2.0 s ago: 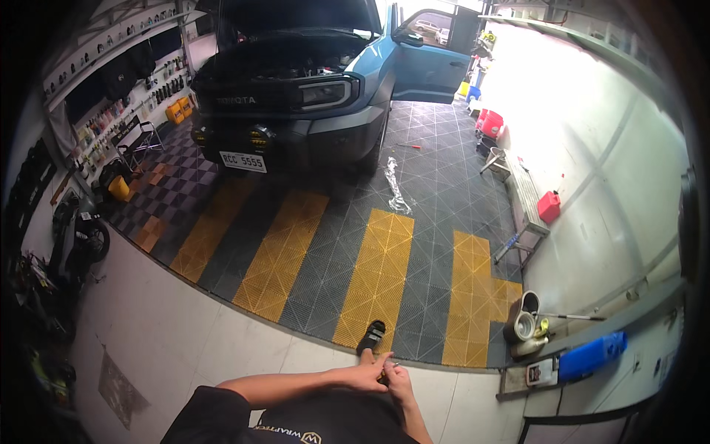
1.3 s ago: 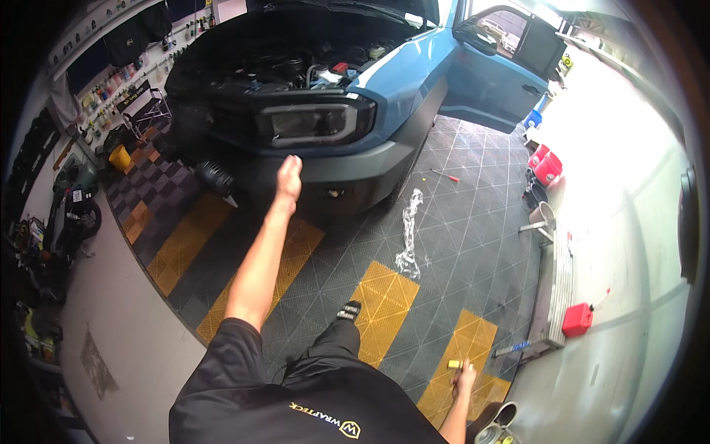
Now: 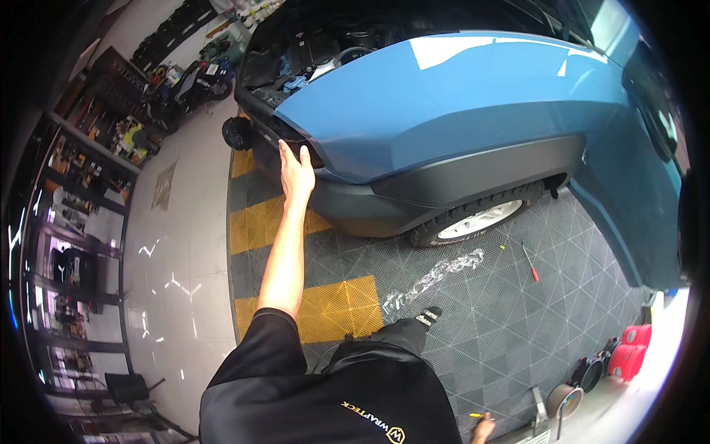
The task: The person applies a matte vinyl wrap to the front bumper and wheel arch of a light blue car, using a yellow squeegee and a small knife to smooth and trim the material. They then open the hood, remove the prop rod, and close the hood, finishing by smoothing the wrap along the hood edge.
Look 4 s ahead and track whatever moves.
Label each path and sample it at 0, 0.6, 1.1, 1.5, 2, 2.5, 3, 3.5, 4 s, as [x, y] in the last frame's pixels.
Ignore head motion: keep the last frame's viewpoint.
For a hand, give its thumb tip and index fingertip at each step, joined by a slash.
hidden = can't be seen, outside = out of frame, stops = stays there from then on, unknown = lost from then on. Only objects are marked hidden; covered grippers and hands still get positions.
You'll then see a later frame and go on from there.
stubby yellow and black screwdriver: [477, 415] [515, 374] [495, 371] [425, 347] [413, 405] [397, 369] [403, 394] [394, 373] [399, 382]
left hand: [304, 145]/[278, 140] [284, 141]/[265, 136] [315, 163]/[294, 144] [307, 148]/[304, 150] [309, 141]/[306, 147] [312, 143]/[308, 149] [315, 139]/[313, 148] [321, 142]/[318, 147] [321, 148]/[307, 132]
right hand: [490, 409]/[482, 420] [524, 364]/[522, 375] [503, 360]/[498, 372] [432, 334]/[432, 351] [420, 392]/[420, 404] [407, 355]/[407, 373] [411, 380]/[411, 394] [402, 359]/[404, 373] [406, 369]/[408, 381]

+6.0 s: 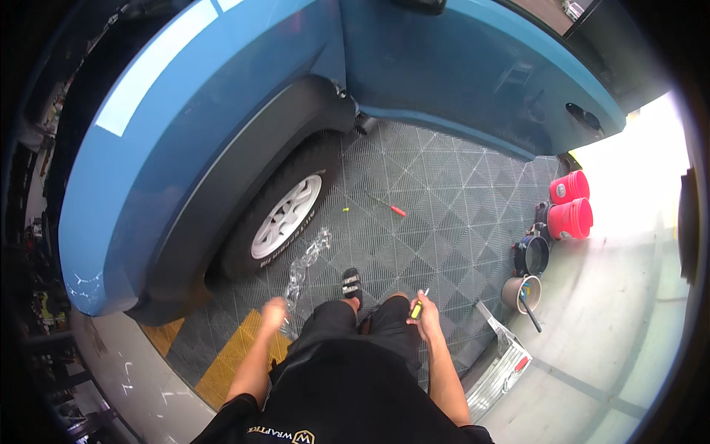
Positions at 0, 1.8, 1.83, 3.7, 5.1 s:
stubby yellow and black screwdriver: [417, 310] [382, 233] [381, 234] [387, 193] [338, 141]
left hand: [283, 309]/[283, 310] [275, 178]/[259, 159] [276, 177]/[260, 158] [265, 161]/[253, 155] [278, 159]/[269, 154]
right hand: [420, 290]/[412, 305] [381, 235]/[382, 238] [380, 237]/[380, 240] [385, 188]/[386, 184] [338, 136]/[333, 134]

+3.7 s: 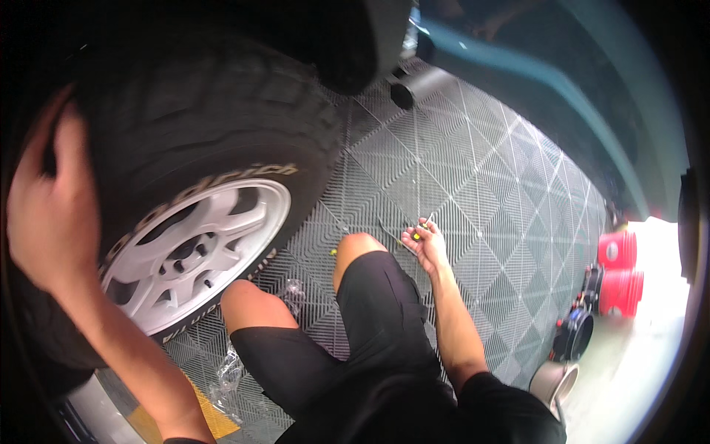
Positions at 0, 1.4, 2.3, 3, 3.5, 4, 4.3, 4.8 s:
stubby yellow and black screwdriver: [419, 233] [337, 100] [338, 95] [357, 118] [350, 186] [347, 210] [363, 210] [449, 259]
left hand: [68, 119]/[59, 101] [81, 103]/[74, 88] [83, 107]/[76, 89] [74, 114]/[71, 92] [73, 114]/[70, 92] [81, 114]/[75, 94] [81, 116]/[76, 96] unknown
right hand: [418, 224]/[419, 217] [348, 87]/[338, 83] [344, 88]/[334, 85] [349, 118]/[341, 116] [350, 183]/[346, 182] [350, 199]/[348, 199] [371, 197]/[367, 198] [435, 257]/[443, 252]

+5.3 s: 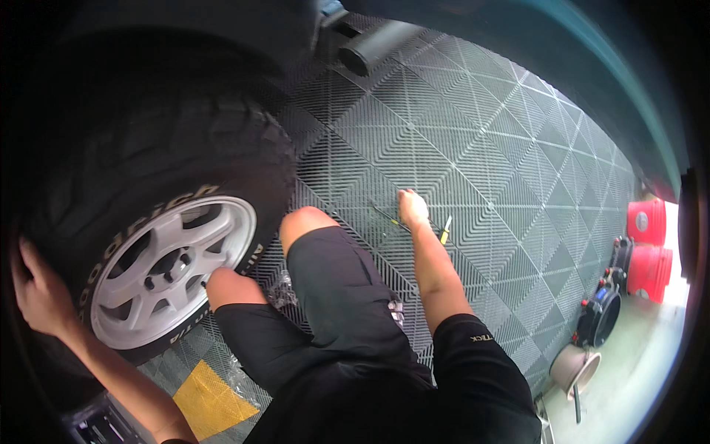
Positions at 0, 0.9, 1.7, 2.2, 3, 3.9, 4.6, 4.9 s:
small dark screw: hidden [288, 177] [73, 80] hidden hidden hidden hidden hidden
left hand: [27, 249]/[18, 239] [210, 249]/[158, 193] [69, 94]/[88, 74] unknown
right hand: [403, 202]/[402, 198] [305, 178]/[300, 171] [331, 184]/[313, 172] [400, 241]/[391, 235] [382, 244]/[374, 238] [390, 231]/[384, 223] stops

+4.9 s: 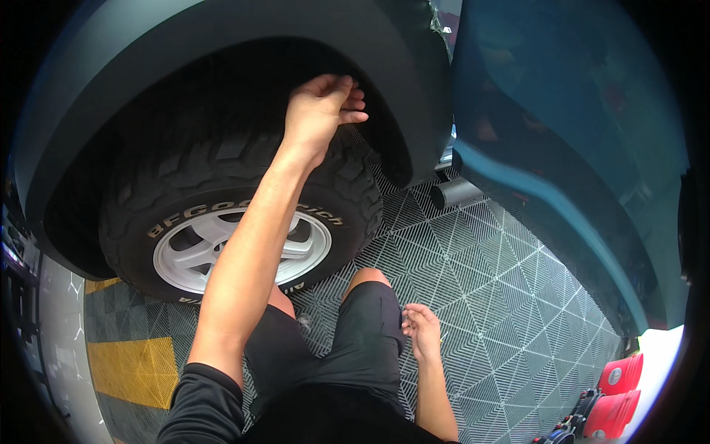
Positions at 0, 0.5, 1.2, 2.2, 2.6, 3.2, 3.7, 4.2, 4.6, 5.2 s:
stubby yellow and black screwdriver: hidden hidden [436, 340] [353, 170] [286, 104] [289, 106] [282, 92] [284, 99] [296, 108] [300, 94]
left hand: [350, 76]/[354, 82] [354, 74]/[352, 74] [316, 60]/[330, 72] [331, 111]/[327, 102] [308, 117]/[320, 82] [316, 107]/[313, 95] [316, 115]/[299, 100] [310, 107]/[294, 88] [318, 106]/[310, 98] [312, 102]/[312, 90]
right hand: [411, 312]/[408, 307] [406, 314]/[403, 309] [432, 329]/[433, 331] [358, 180]/[362, 162] [323, 97]/[320, 87] [324, 90]/[328, 86] [329, 82]/[314, 75] [321, 88]/[319, 87] [325, 96]/[315, 92] [315, 90]/[314, 97]

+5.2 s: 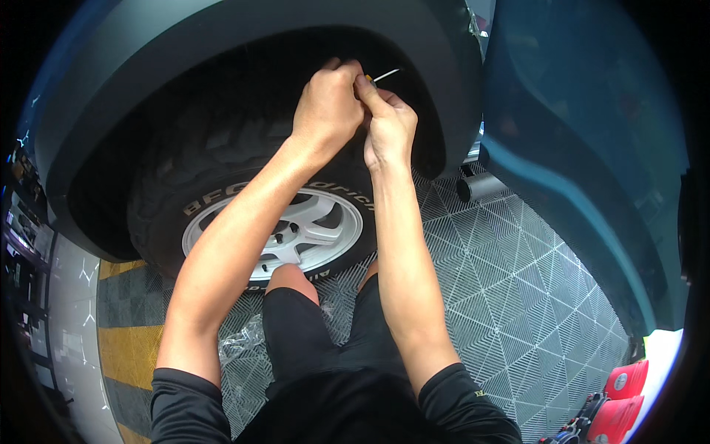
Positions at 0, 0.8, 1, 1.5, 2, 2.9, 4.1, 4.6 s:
left hand: [358, 92]/[359, 82] [355, 95]/[356, 68] [355, 95]/[352, 66] [359, 95]/[354, 89] [361, 101]/[346, 88] [353, 95]/[339, 76] [357, 94]/[351, 87] [346, 67]/[351, 100]

